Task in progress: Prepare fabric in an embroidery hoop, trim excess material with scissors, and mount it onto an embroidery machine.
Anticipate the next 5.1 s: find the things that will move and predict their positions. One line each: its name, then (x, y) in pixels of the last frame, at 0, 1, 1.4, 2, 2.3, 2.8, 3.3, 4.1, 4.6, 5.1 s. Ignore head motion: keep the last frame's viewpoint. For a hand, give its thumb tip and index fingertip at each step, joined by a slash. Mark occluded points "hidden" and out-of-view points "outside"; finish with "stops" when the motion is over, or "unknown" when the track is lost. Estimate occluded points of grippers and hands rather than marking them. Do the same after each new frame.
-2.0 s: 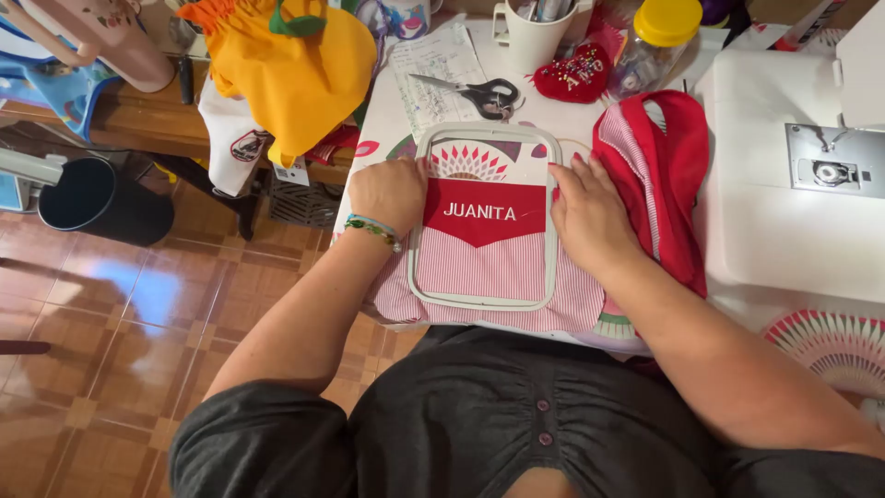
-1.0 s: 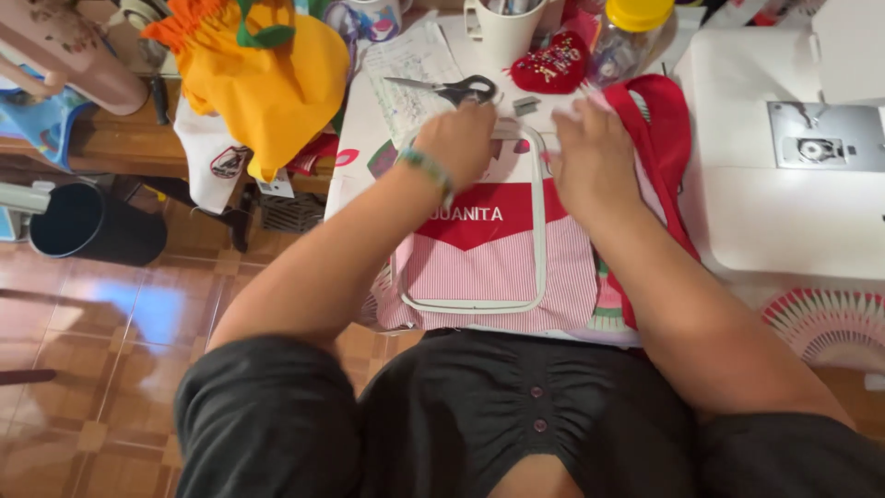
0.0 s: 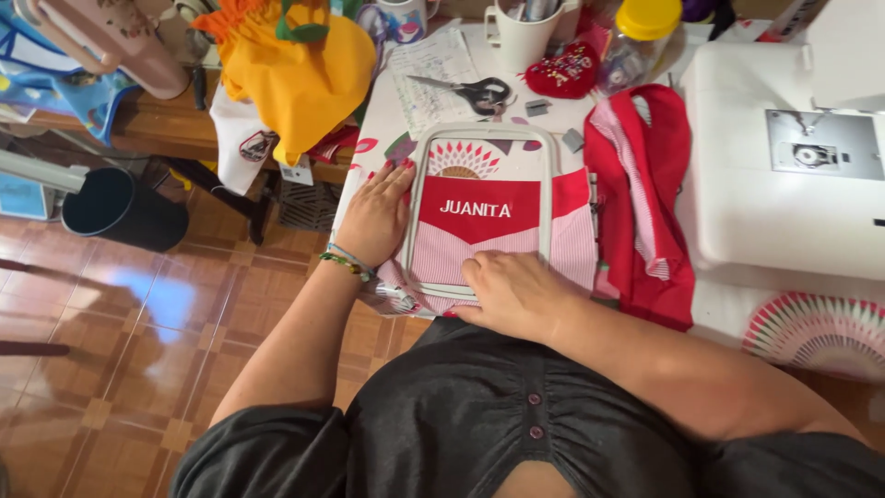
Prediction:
white inner embroidery hoop: (483, 214) (786, 306) (826, 298) (822, 274) (817, 186) (797, 160) stops
red and striped fabric piece embroidered JUANITA: (478, 245) (603, 262) (603, 262) (603, 262) (603, 262) (483, 247) (478, 242) (476, 241) (497, 246) (523, 253)
black-handled scissors: (466, 90) (466, 90) (466, 90) (466, 90) (466, 90) (466, 90) (466, 90) (466, 90) (461, 92) (515, 148)
left hand: (407, 198)/(414, 167) (569, 126)/(589, 84) outside outside (750, 42)/(750, 8) (448, 230)/(436, 174) (409, 197)/(395, 166) (419, 194)/(387, 176) (444, 186)/(472, 162) (457, 219)/(457, 168)
right hand: (456, 315)/(476, 282) (792, 420)/(784, 390) (835, 413)/(831, 395) (838, 389)/(845, 379) (839, 309)/(852, 302) (683, 295)/(671, 266) (555, 201)/(560, 166) (517, 118)/(510, 126) (497, 100)/(490, 79) (539, 194)/(536, 153)

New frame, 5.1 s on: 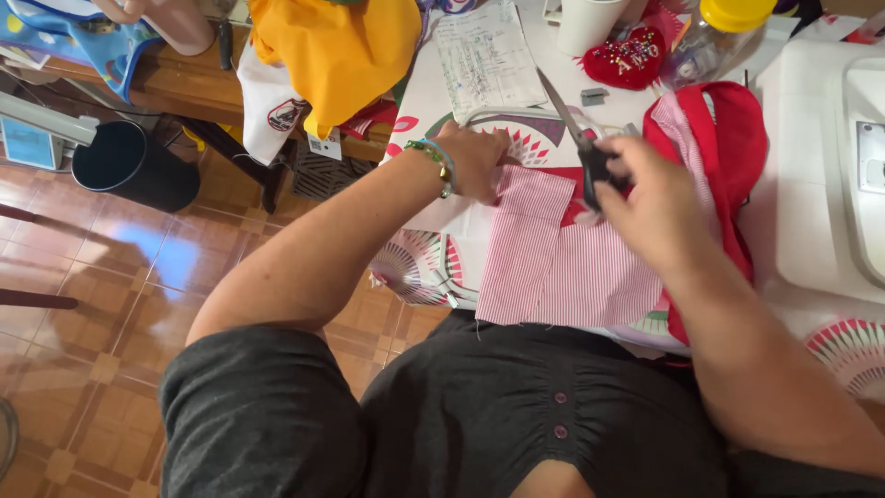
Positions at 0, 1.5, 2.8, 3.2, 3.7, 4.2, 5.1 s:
red and striped fabric piece embroidered JUANITA: (567, 252) (594, 212) (588, 208) (591, 208) (594, 205) (594, 207) (588, 214)
black-handled scissors: (581, 141) (615, 336) (585, 285) (578, 278) (575, 268) (571, 254) (558, 239)
white stabilizer strip: hidden (497, 226) (492, 235) (488, 237) (490, 240) (490, 235) (487, 252)
left hand: (498, 209)/(500, 154) (543, 193)/(549, 190) (544, 217)/(554, 195) (543, 225)/(552, 202) (544, 229)/(553, 206) (554, 205)/(558, 192) (550, 224)/(547, 219)
right hand: (598, 192)/(601, 148) (625, 382)/(611, 350) (592, 324)/(583, 290) (581, 314)/(576, 282) (572, 307)/(571, 274) (569, 297)/(571, 263) (558, 277)/(557, 241)

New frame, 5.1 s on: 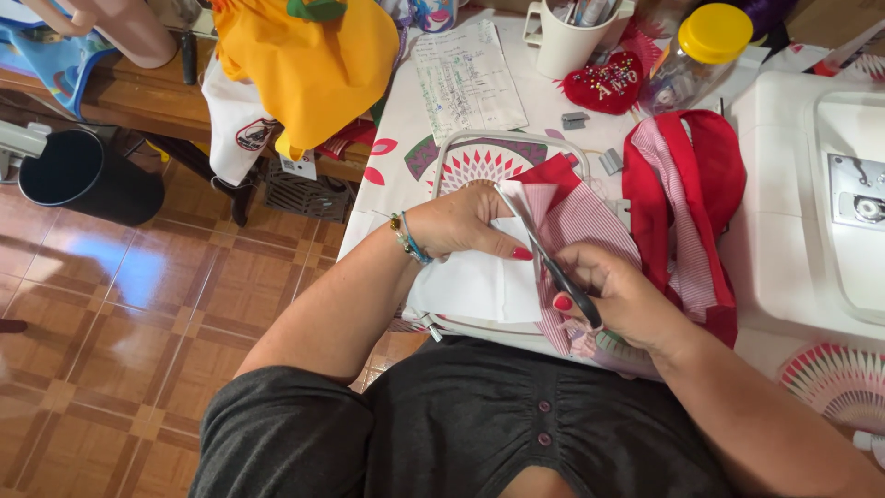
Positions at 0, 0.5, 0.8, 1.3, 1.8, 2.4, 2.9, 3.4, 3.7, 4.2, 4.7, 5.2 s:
red and striped fabric piece embroidered JUANITA: (581, 242) (567, 244) (567, 244) (574, 258) outside hidden hidden hidden hidden hidden hidden hidden
black-handled scissors: (548, 263) (516, 102) (493, 95) stops
white stabilizer strip: (477, 282) (459, 295) (461, 294) (461, 294) (458, 291) (481, 274) (487, 221) (504, 223) stops
red garment with striped panel: (684, 221) (684, 221) (684, 221) (684, 221) (684, 221) (684, 221) (684, 221) (684, 221) (684, 221) (684, 221) (684, 221) (756, 289)
left hand: (542, 253)/(539, 247) (503, 287)/(498, 288) (505, 287)/(513, 288) (506, 295)/(506, 288) (503, 290)/(502, 283) (522, 263)/(531, 246) (422, 181)/(410, 172) (469, 249)/(460, 185) (464, 244)/(459, 185) (462, 232)/(465, 176) stops
right hand: (550, 306)/(548, 267) (539, 125)/(545, 104) (554, 101)/(508, 89) (537, 171)/(513, 166) outside (540, 271)/(543, 212) (583, 227)/(590, 218) (584, 226)/(592, 209) (588, 228)/(588, 208) (595, 239)/(594, 211) (523, 156)/(519, 115) (698, 216)/(716, 210)

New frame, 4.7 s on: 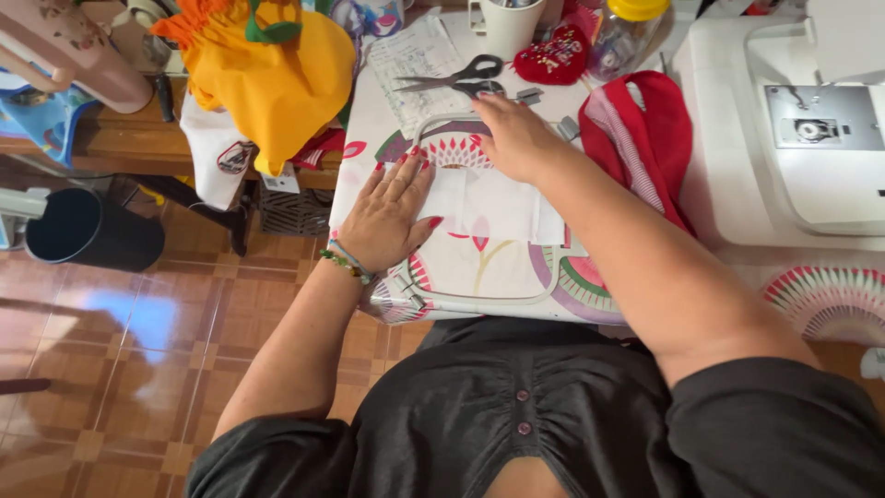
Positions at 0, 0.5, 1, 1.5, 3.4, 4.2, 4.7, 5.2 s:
red garment with striped panel: (636, 152) (642, 208) (673, 198) (677, 213) (749, 227) (502, 223) (411, 221) (448, 213)
left hand: (438, 223)/(430, 167) (438, 223)/(431, 168) (435, 221)/(430, 171) (432, 223)/(429, 171) (434, 224)/(432, 173) (436, 220)/(431, 169) (439, 213)/(440, 170) (405, 238)/(408, 200)
right hand: (484, 140)/(475, 102) (650, 167)/(664, 158) (732, 147)/(719, 122) (767, 199)/(722, 177) outside unknown

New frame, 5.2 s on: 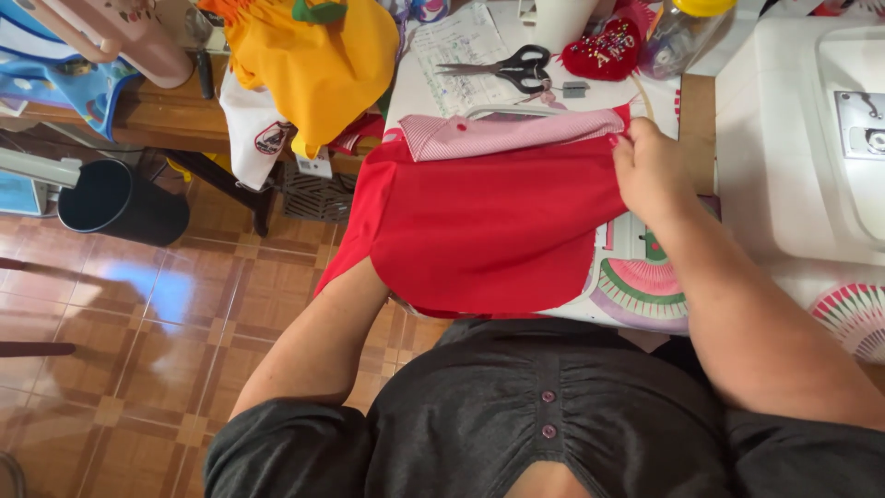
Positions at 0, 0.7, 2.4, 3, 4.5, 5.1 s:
red garment with striped panel: (484, 214) (480, 219) hidden (652, 260) (665, 305) (673, 314)
left hand: (440, 237)/(446, 199) (437, 246)/(447, 210) (440, 199)/(464, 160) (455, 213)/(474, 178) (478, 226)/(475, 171) (480, 228)/(476, 174)
right hand: (618, 139)/(628, 144) (596, 205)/(586, 170) unknown

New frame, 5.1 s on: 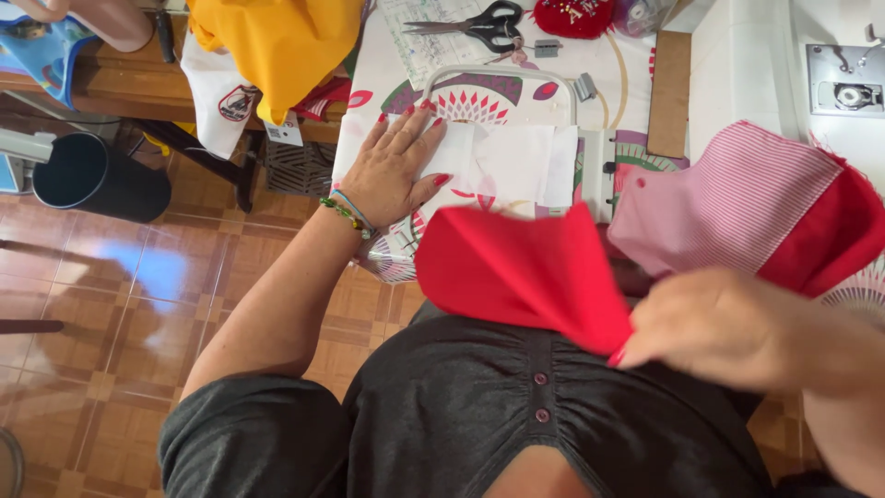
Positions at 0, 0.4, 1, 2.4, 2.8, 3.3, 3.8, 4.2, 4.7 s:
white stabilizer strip: (484, 163) (484, 163) hidden (474, 152) (462, 150) (494, 162) stops
red garment with striped panel: (629, 256) (664, 288) (656, 286) (678, 268) stops
left hand: (445, 180)/(442, 124) (446, 183)/(448, 130) (471, 199)/(472, 142) (550, 153)/(554, 142) (552, 152)/(553, 142) (448, 160)/(444, 111) (443, 176)/(435, 124) (436, 165)/(430, 118) (621, 45)/outside
right hand: (665, 353)/(624, 355) (644, 389)/(588, 382) (623, 340)/(569, 322) (588, 227)/(572, 188) (583, 225)/(560, 192) (584, 232)/(563, 200) (583, 229)/(574, 190) stops

